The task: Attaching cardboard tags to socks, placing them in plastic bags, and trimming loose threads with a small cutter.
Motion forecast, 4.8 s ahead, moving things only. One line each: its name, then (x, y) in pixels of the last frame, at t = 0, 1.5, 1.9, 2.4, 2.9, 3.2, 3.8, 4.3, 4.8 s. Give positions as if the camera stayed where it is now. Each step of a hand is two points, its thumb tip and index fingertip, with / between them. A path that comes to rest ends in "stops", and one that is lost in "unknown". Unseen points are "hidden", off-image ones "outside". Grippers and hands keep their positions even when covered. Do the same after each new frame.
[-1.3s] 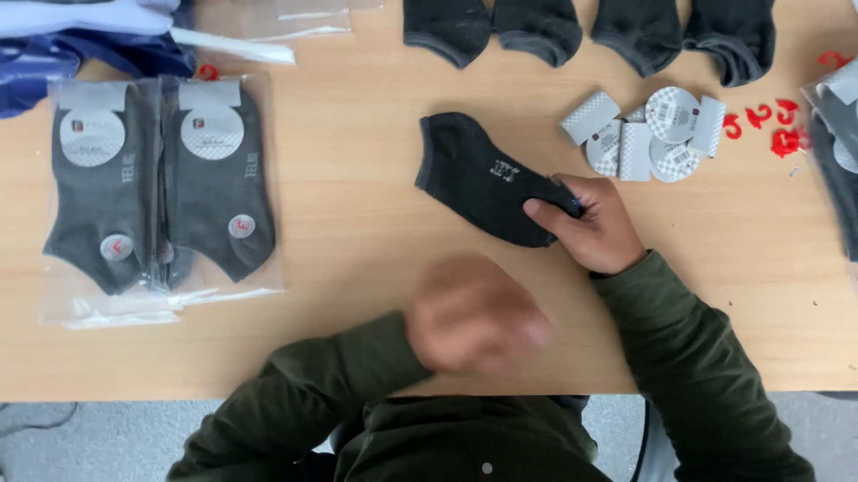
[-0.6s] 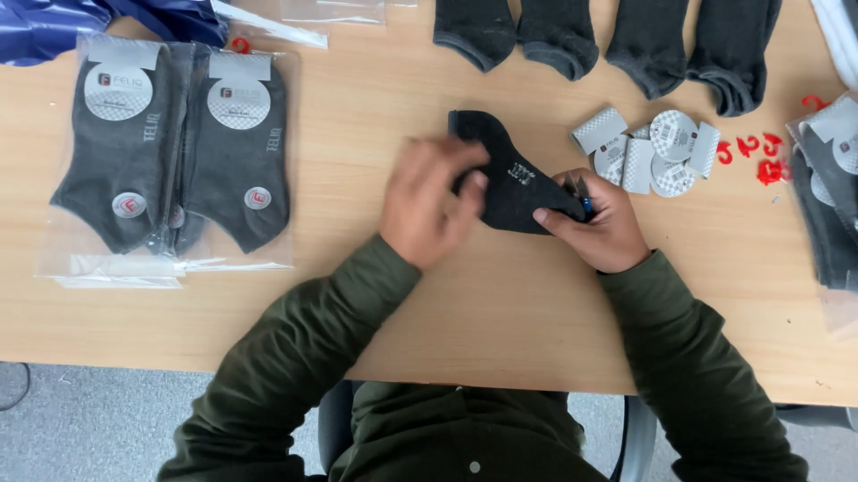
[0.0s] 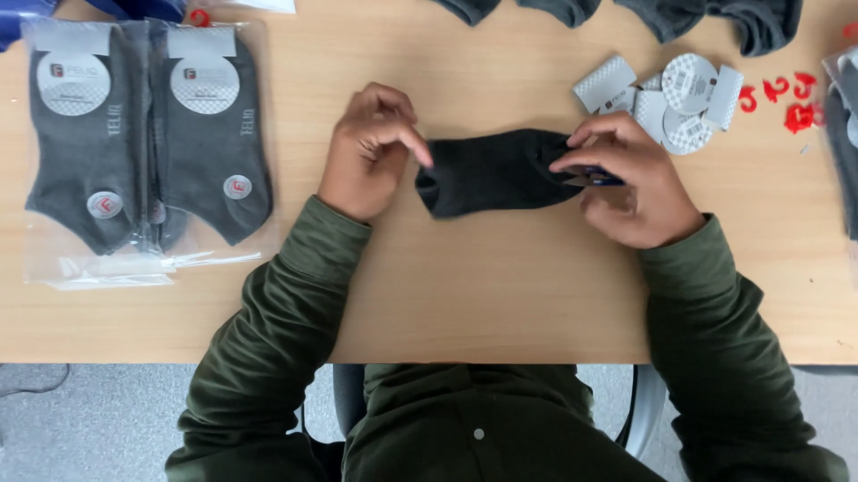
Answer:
black ankle sock: (499, 171) (490, 173) (501, 172) (500, 187) (491, 192) (489, 195) (492, 197) (415, 175) (451, 196)
blue thread snips: (593, 177) (545, 177) (574, 167) (564, 169) (537, 184) (516, 183) (514, 182) (590, 160) (506, 221)
left hand: (400, 139)/(432, 156) (492, 202)/(504, 172) (510, 185)/(503, 165) (508, 169)/(512, 165) (493, 171)/(496, 172) (496, 170)/(497, 175) (499, 171)/(497, 181) (368, 87)/(368, 102) (453, 161)/(460, 127)
right hand: (588, 179)/(561, 164) (541, 177)/(536, 164) (553, 168)/(544, 147) (550, 170)/(538, 153) (527, 189)/(525, 165) (516, 186)/(514, 168) (518, 182)/(514, 176) (562, 150)/(565, 130) (508, 225)/(489, 202)

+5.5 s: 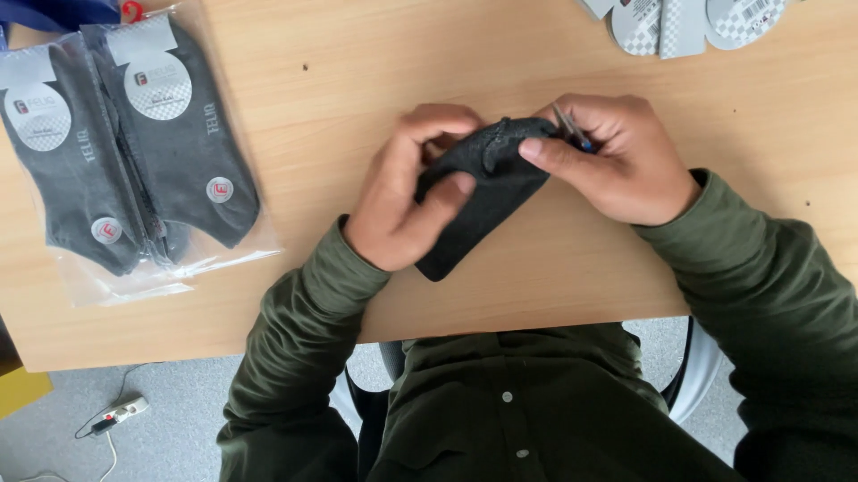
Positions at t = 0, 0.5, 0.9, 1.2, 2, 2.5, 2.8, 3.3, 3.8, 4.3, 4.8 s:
black ankle sock: (483, 194) (490, 212) (481, 209) (478, 214) (478, 218) (479, 219) (480, 218) (481, 218) (481, 217) (483, 215) (444, 117)
blue thread snips: (572, 130) (589, 124) (550, 168) (532, 168) (519, 171) (518, 173) (520, 174) (522, 174) (570, 161) (569, 157) (593, 175)
left hand: (463, 174)/(466, 130) (491, 187)/(501, 144) (496, 179)/(483, 120) (497, 180)/(485, 124) (499, 184)/(487, 125) (499, 186)/(490, 129) (500, 185)/(489, 128) (498, 185)/(489, 127) (501, 185)/(489, 127) (501, 185)/(500, 174) (411, 141)/(407, 180)
right hand: (525, 149)/(538, 158) (556, 127)/(554, 149) (521, 179)/(531, 138) (513, 182)/(519, 153) (519, 179)/(519, 158) (517, 182)/(517, 159) (516, 184)/(518, 160) (520, 184)/(519, 159) (543, 159)/(540, 132) (517, 165)/(521, 138) (548, 153)/(546, 179)

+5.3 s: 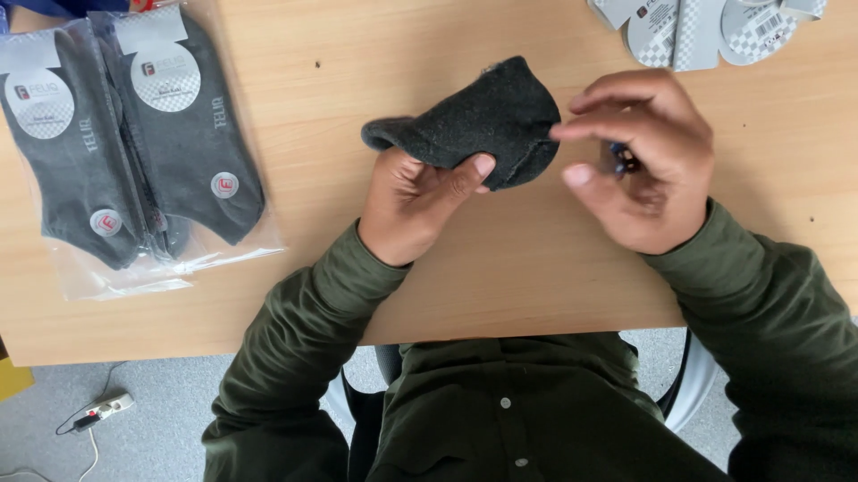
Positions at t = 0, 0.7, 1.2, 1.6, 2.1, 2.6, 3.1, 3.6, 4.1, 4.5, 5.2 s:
black ankle sock: (476, 123) (474, 128) (478, 139) (479, 143) (478, 142) (490, 135) (467, 130) (465, 128) (503, 137) (506, 148) (525, 172)
blue thread snips: (622, 158) (582, 156) (595, 173) (609, 160) (610, 157) (608, 141) (587, 156) (598, 143) (574, 164) (558, 157) (607, 135)
left hand: (485, 166)/(493, 164) (473, 163)/(495, 151) (504, 193)/(521, 155) (497, 198)/(504, 152) (499, 195)/(506, 152) (514, 209)/(527, 176) (443, 139)/(454, 116) (413, 123)/(434, 88) (469, 150)/(478, 159) (481, 160)/(509, 138) (491, 168)/(493, 171)
right hand: (570, 165)/(560, 131) (549, 163)/(556, 122) (548, 169)/(542, 161) (560, 162)/(564, 161) (564, 153)/(560, 150) (547, 156)/(563, 129) (531, 169)/(549, 172) (546, 144)/(562, 160) (545, 164)/(558, 127) (534, 154)/(544, 133) (563, 139)/(575, 119)

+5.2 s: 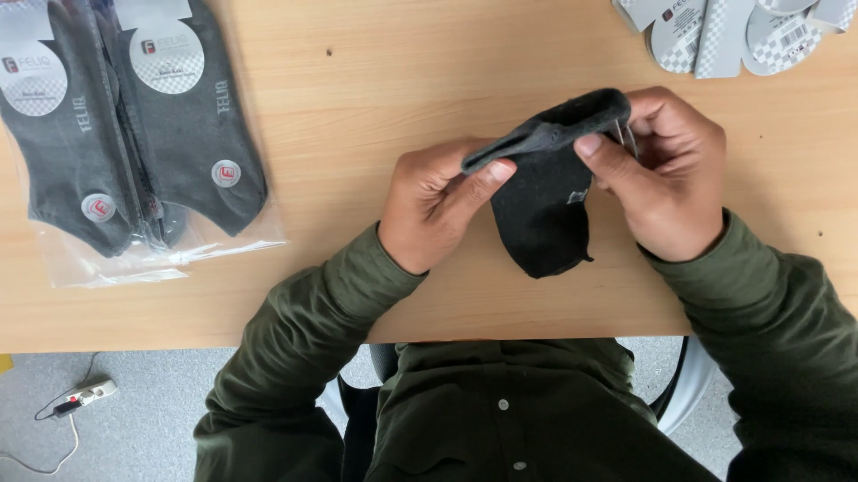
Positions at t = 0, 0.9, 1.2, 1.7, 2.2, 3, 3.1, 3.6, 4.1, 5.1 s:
black ankle sock: (543, 174) (517, 159) (534, 195) (534, 183) (528, 126) (524, 139) (518, 127) (511, 129) (507, 140) (505, 141)
blue thread snips: (627, 141) (639, 158) (617, 171) (622, 180) (611, 196) (604, 194) (594, 191) (581, 175) (591, 170) (575, 179)
left hand: (510, 169)/(511, 172) (463, 149)/(492, 139) (508, 178)/(525, 152) (526, 190)/(510, 172) (496, 170)/(495, 179) (501, 180)/(499, 124) (502, 181)/(510, 135) (529, 186)/(522, 144) (526, 186)/(526, 150) (519, 179)/(529, 150)
right hand: (582, 141)/(596, 122) (579, 142)/(601, 75) (553, 173)/(563, 167) (559, 159)/(565, 145) (556, 171)/(571, 150) (577, 204)/(573, 146) (563, 195)/(568, 149) (548, 179)/(558, 155) (541, 179)/(545, 162) (537, 176)/(547, 155)

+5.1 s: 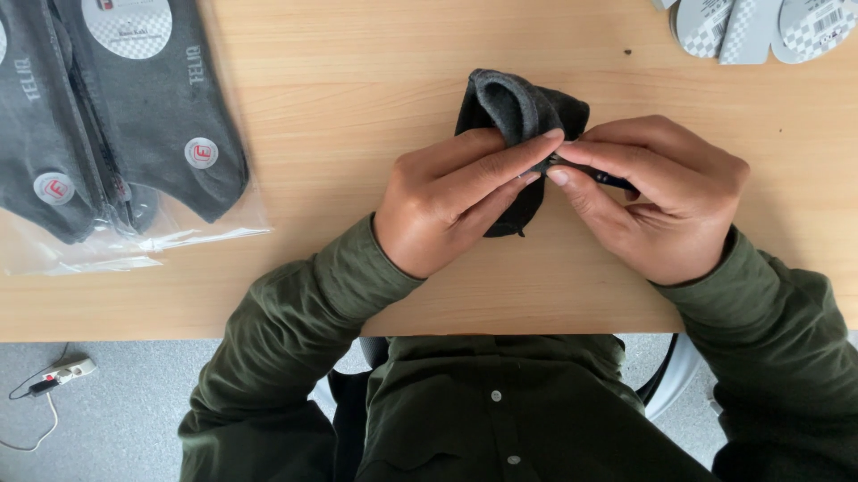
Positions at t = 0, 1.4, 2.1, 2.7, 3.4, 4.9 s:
black ankle sock: (520, 127) (523, 150) (525, 150) (523, 145) (519, 151) (519, 166)
blue thread snips: (594, 171) (599, 195) (596, 183) (600, 192) (598, 173) (634, 176)
left hand: (531, 169)/(548, 139) (527, 177)/(538, 117) (529, 178)/(542, 120) (526, 174)/(537, 114) (532, 169)/(544, 122) (535, 188)/(560, 151)
right hand: (550, 166)/(564, 144) (550, 214)/(572, 179) (554, 197)/(559, 145) (564, 202)/(562, 165) (553, 179)/(571, 149) (559, 176)/(580, 124)

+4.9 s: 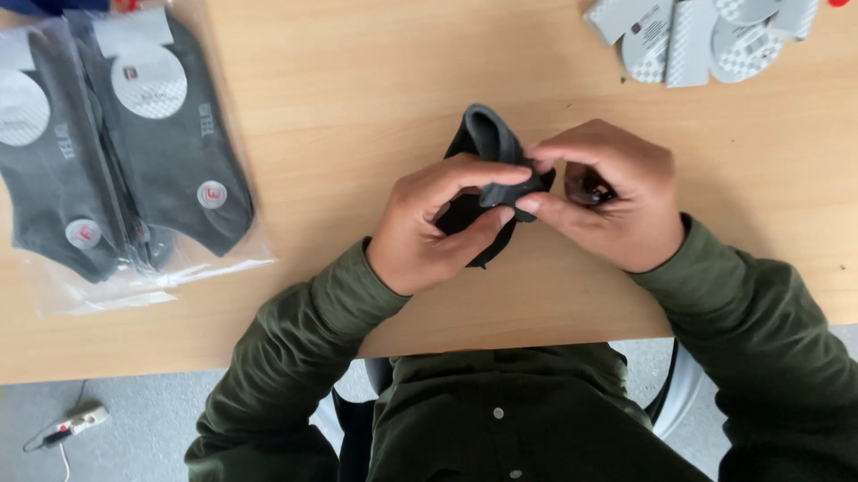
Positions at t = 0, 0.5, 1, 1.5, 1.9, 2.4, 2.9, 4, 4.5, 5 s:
black ankle sock: (493, 187) (516, 225) (502, 150) (493, 148) stops
blue thread snips: (594, 189) (598, 195) (605, 116) (582, 104) (614, 124) stops
left hand: (506, 205)/(521, 171) (475, 207)/(470, 185) (428, 119)/(429, 88) (433, 124)/(442, 98) (338, 94)/(343, 61) (333, 80)/(332, 47) (369, 95)/(369, 64) (378, 84)/(382, 55) (368, 90)/(369, 56) (416, 100)/(399, 65)
right hand: (528, 193)/(540, 147) (542, 246)/(545, 238) (564, 128)/(573, 102) (579, 116)/(577, 62) (630, 117)/(632, 81) outside outside unknown

